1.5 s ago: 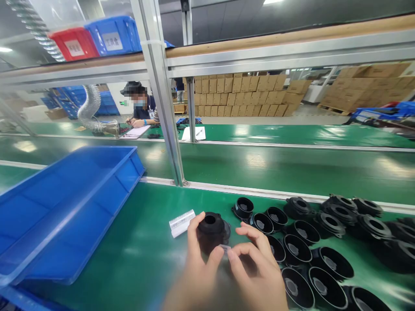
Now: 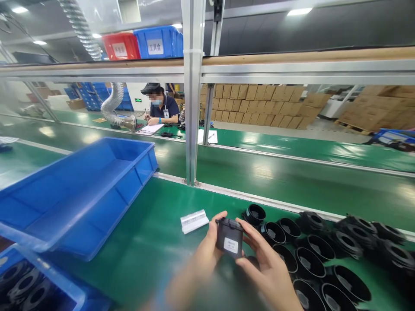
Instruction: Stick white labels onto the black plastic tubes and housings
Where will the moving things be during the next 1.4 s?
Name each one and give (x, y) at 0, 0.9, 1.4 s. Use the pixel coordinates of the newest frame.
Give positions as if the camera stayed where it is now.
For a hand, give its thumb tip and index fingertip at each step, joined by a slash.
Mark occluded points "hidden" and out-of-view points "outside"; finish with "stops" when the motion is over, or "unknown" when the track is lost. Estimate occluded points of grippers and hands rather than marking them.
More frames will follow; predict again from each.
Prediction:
black plastic housing: (230, 238) (227, 238) (190, 274)
small white label: (231, 245) (219, 232) hidden
left hand: (212, 219)/(227, 214) (224, 221)/(238, 231) (193, 273)/(198, 266)
right hand: (239, 252)/(243, 225) (252, 247)/(256, 224) (279, 304)/(275, 288)

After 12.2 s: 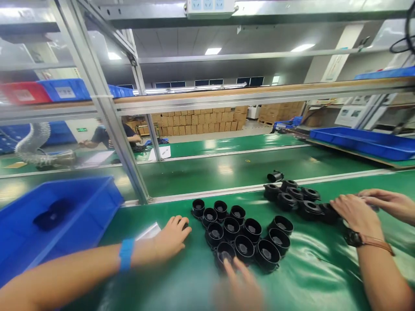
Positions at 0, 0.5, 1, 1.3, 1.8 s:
black plastic housing: (184, 227) (177, 238) (170, 244) (173, 246) (166, 250)
black plastic housing: (225, 256) (255, 281) (199, 258) (190, 258) (189, 256)
left hand: (183, 247)/(192, 230) (171, 254)/(185, 237) (171, 252)/(178, 225) (170, 266)/(184, 236) (161, 271)/(175, 240)
right hand: (219, 276)/(220, 266) (253, 287)/(236, 269) (206, 271)/(203, 269) (193, 268)/(192, 267) (195, 268)/(193, 261)

